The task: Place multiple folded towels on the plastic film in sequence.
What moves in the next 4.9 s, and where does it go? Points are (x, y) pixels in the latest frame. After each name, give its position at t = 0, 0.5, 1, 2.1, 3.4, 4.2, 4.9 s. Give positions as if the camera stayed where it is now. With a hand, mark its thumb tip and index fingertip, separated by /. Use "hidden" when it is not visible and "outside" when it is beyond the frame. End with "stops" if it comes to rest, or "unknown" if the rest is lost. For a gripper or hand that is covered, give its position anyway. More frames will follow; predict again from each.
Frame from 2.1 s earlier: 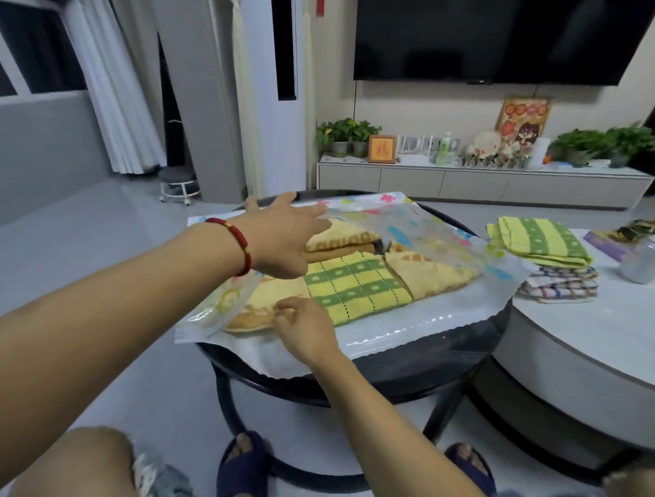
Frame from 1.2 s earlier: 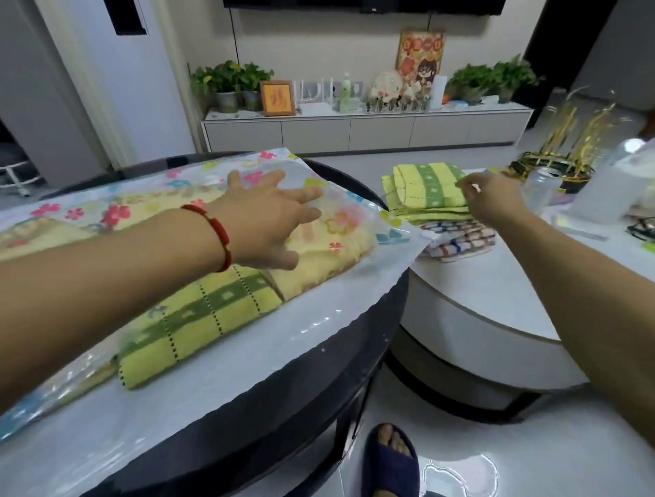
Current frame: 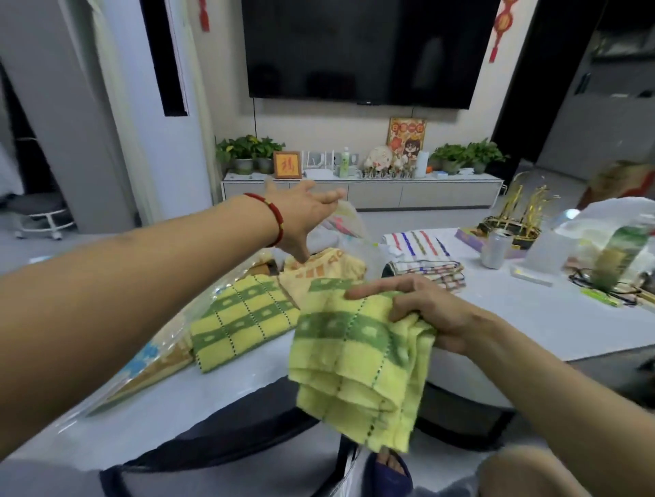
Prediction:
clear plastic bag with flower print: (225, 343) (222, 334) (255, 299) (261, 295) (201, 309) (285, 291) (205, 305)
green and yellow checked towel: (360, 354) (313, 268) (322, 271) stops
white towel with red and blue stripes: (420, 249) (420, 249) (420, 249) (444, 267) (238, 300) stops
pale yellow towel with orange lettering: hidden hidden hidden (415, 248) (415, 248) (415, 254) (420, 359)
left hand: (304, 261)/(335, 203) (313, 262)/(335, 208) (348, 280)/(368, 248) (311, 270)/(312, 246) (293, 279)/(295, 245) (351, 264)/(357, 238) (188, 349)/(196, 301)
right hand: (392, 319)/(352, 298) (326, 298)/(325, 284) (449, 266)/(441, 269) (452, 244)/(443, 239) (377, 312)/(369, 317) (428, 260)/(434, 242) (416, 320)/(404, 308)

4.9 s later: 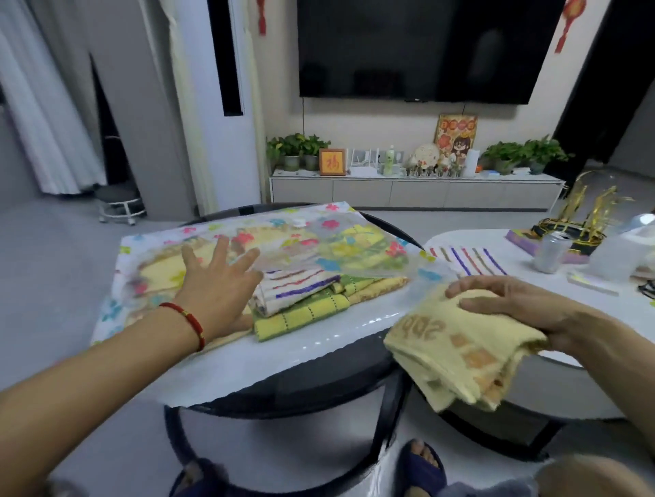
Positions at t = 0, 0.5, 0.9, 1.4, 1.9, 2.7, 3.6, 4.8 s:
clear plastic bag with flower print: (266, 282) (289, 268) (280, 275) (284, 264) (319, 262) (264, 286) (284, 276) (280, 280)
pale yellow towel with orange lettering: (463, 346) (215, 278) (167, 274) stops
white towel with red, blue and brown stripes: (466, 262) (466, 262) (466, 262) (466, 262) (466, 263) (461, 348) (320, 253) (320, 253)
white towel with pastel stripes: hidden hidden hidden hidden hidden (473, 271) (473, 271) (503, 324)
left hand: (251, 318)/(258, 278) (164, 297)/(194, 216) (244, 300)/(264, 249) (372, 293)/(391, 266) (386, 264)/(397, 234) (317, 269)/(337, 222) (368, 271)/(381, 238) (307, 301)/(316, 265)
right hand: (461, 308)/(448, 297) (186, 307)/(180, 303) (287, 329)/(273, 333) (481, 279)/(476, 281) (482, 271)/(493, 257) (494, 316)/(455, 301) (473, 302)/(470, 307) (519, 294)/(508, 294)

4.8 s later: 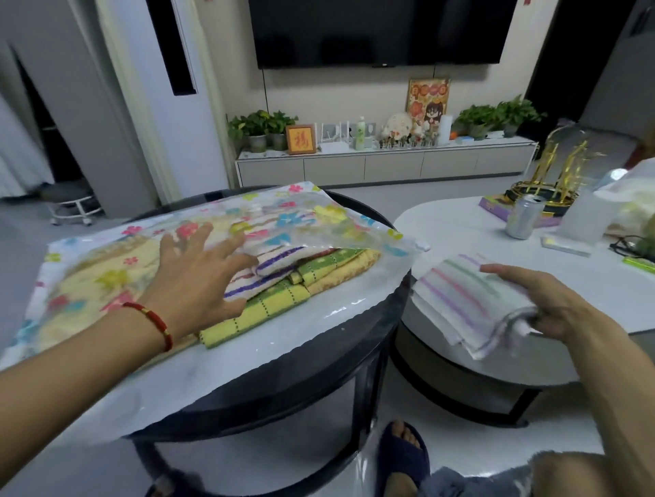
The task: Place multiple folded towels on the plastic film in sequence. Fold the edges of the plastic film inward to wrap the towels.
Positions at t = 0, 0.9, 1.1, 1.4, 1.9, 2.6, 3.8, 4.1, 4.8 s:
clear plastic bag with flower print: (215, 282) (231, 271) (211, 274) (174, 271) (194, 274) (172, 279) (205, 292) (210, 295) (226, 295)
white towel with pastel stripes: (473, 304) (187, 254) stops
green and yellow checked towel: (256, 312) (256, 312) (234, 316) (223, 297) (214, 313) stops
left hand: (250, 303)/(259, 259) (194, 240)/(206, 202) (201, 259)/(216, 214) (208, 267)/(215, 210) (194, 283)/(208, 224) (150, 310)/(183, 243) (304, 334)/(283, 338) (435, 305)/(413, 281) (410, 327)/(406, 320)
right hand: (489, 269)/(478, 269) (213, 300)/(209, 275) (230, 325)/(221, 286) (229, 297)/(226, 280) (282, 302)/(294, 282) (207, 345)/(209, 324) (415, 289)/(412, 295) (414, 293)/(410, 298) (426, 296)/(425, 309)

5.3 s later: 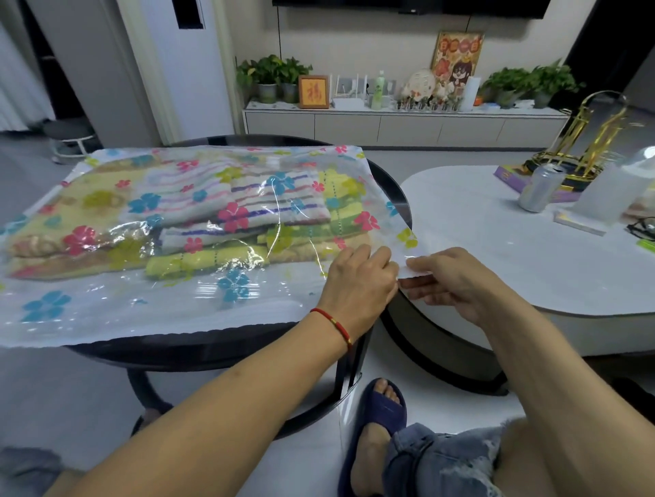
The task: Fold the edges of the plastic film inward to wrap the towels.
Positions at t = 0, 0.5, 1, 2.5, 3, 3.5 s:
clear plastic bag with flower print: (205, 236) (205, 228) (207, 226) (179, 231) (190, 229) (182, 228)
left hand: (395, 270)/(386, 271) (299, 293)/(304, 286) (285, 299)/(284, 294) (132, 317)/(134, 303) (64, 322)/(68, 311) (22, 333)/(29, 324)
right hand: (407, 263)/(404, 273) (422, 267)/(433, 272) (349, 298)/(333, 288) (194, 317)/(186, 287) (204, 313)/(179, 301) (73, 329)/(58, 330)

